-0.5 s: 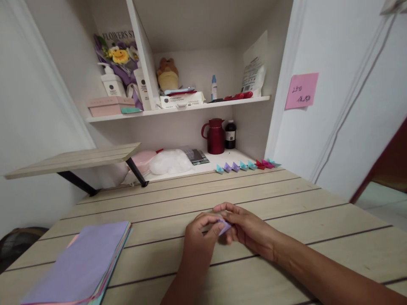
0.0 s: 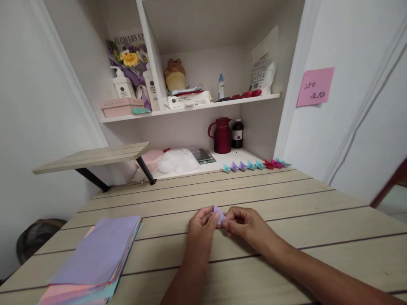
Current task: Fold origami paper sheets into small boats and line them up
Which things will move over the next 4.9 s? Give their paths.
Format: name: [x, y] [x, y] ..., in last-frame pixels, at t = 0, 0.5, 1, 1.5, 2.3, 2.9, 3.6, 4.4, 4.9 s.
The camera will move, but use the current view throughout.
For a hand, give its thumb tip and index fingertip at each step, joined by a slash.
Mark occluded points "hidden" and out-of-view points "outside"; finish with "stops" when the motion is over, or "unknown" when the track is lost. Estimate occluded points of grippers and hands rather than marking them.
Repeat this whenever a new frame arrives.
small purple origami paper boat: [219, 216] [219, 212] [222, 216] [226, 218] [230, 224] [213, 214] [222, 220] [216, 222] [219, 213]
left hand: [221, 214]/[218, 211] [214, 209]/[215, 215] [217, 210]/[227, 212] [223, 213]/[228, 216] [224, 217]/[226, 215] [209, 213]/[206, 207] [219, 216]/[219, 211] [217, 213]/[219, 222] [203, 203]/[211, 198]
right hand: [221, 223]/[229, 230] [227, 209]/[228, 225] [226, 218]/[220, 213] [227, 217]/[220, 207] [231, 221]/[230, 231] [235, 200]/[225, 210] [222, 223]/[232, 228] [222, 218]/[219, 237] [227, 212]/[232, 225]

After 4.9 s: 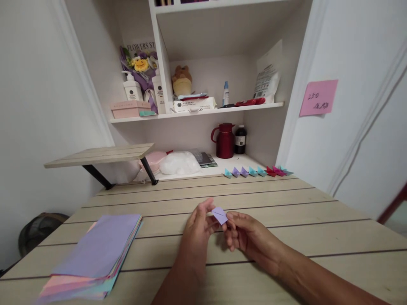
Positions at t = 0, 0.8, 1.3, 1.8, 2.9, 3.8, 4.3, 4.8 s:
small purple origami paper boat: [219, 215] [217, 220] [215, 219] [216, 219] [220, 219] [218, 222] [217, 225] [219, 229]
left hand: [204, 204]/[211, 201] [217, 217]/[216, 221] [213, 216]/[214, 225] [215, 216]/[215, 225] [217, 220]/[218, 228] [219, 218]/[220, 218] [217, 220]/[220, 226] [215, 216]/[221, 229]
right hand: [227, 215]/[232, 229] [234, 205]/[228, 218] [220, 236]/[228, 229] [222, 228]/[227, 224] [223, 221]/[230, 224] [219, 225]/[227, 232] [218, 227]/[224, 235] [222, 221]/[223, 236]

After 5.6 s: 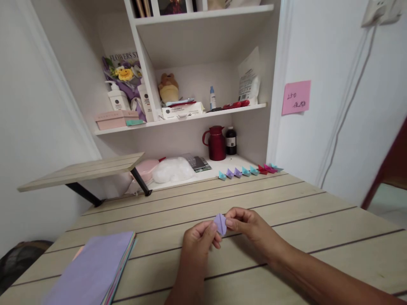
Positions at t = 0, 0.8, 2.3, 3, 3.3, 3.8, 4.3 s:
small purple origami paper boat: [220, 225] [221, 221] [220, 232] [224, 235] [224, 237] [222, 241] [220, 242]
left hand: [217, 224]/[223, 238] [216, 228]/[223, 223] [213, 232]/[218, 235] [215, 235]/[220, 237] [215, 234]/[218, 236] [213, 235]/[216, 236] [209, 236]/[212, 234]
right hand: [226, 222]/[229, 227] [227, 221]/[222, 215] [223, 231]/[218, 230] [227, 232]/[224, 235] [226, 233]/[223, 237] [225, 235]/[222, 237] [226, 236]/[224, 239]

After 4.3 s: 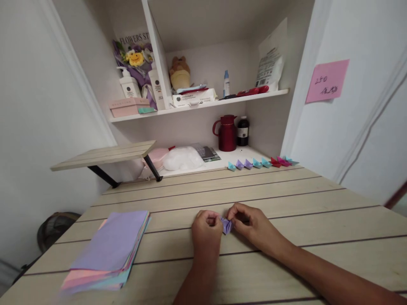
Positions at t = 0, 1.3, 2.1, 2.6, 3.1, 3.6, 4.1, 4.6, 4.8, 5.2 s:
left hand: [216, 220]/[219, 219] [214, 231]/[225, 215] [220, 237]/[228, 227] [231, 235]/[227, 223] [232, 235]/[229, 226] [230, 234]/[230, 229] [228, 231]/[230, 225] [227, 230]/[231, 224] stops
right hand: [233, 221]/[231, 223] [231, 225]/[226, 226] [231, 225]/[229, 229] [234, 225]/[225, 225] [239, 226]/[226, 226] [239, 224]/[231, 226] [236, 221]/[231, 223] [241, 223]/[234, 219] [241, 224]/[238, 226] [237, 222]/[230, 217]

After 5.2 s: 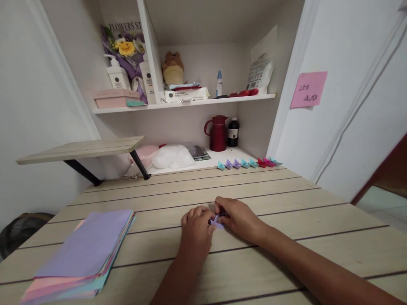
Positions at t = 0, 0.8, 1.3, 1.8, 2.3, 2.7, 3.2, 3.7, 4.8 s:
small purple origami paper boat: [216, 221] [220, 223] [218, 223] [213, 218] [212, 216] [214, 208] [221, 211] [218, 208] [234, 246]
left hand: [212, 227]/[217, 222] [213, 227]/[219, 222] [213, 227]/[217, 224] [212, 222]/[214, 219] [209, 219]/[211, 219] [207, 214]/[210, 217] [211, 215]/[215, 221] [215, 216]/[212, 205] [218, 247]/[231, 232]
right hand: [224, 220]/[217, 216] [236, 232]/[221, 216] [227, 219]/[220, 224] [219, 216]/[219, 219] [222, 214]/[224, 217] [220, 217]/[218, 187] [218, 219]/[223, 216] [218, 217]/[221, 213] [225, 207]/[223, 209]

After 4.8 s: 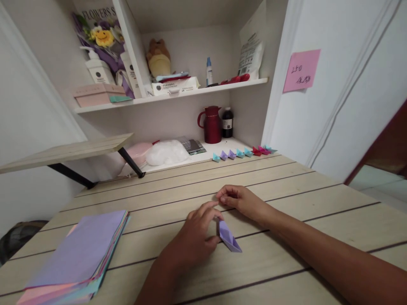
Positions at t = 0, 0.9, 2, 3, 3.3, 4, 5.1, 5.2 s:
small purple origami paper boat: [229, 237] [223, 231] [213, 226] [212, 207] [211, 206] stops
left hand: [213, 239]/[226, 224] [227, 255]/[216, 233] [221, 235]/[214, 229] [208, 212]/[209, 218] [208, 210]/[206, 214] [205, 216]/[207, 208] [207, 215]/[209, 214] [207, 213]/[207, 215]
right hand: [219, 199]/[218, 201] [219, 200]/[217, 198] [218, 231]/[218, 236] [214, 207]/[221, 204] [214, 204]/[220, 196] [217, 201]/[220, 200] [216, 207]/[215, 211] [215, 207]/[215, 210]

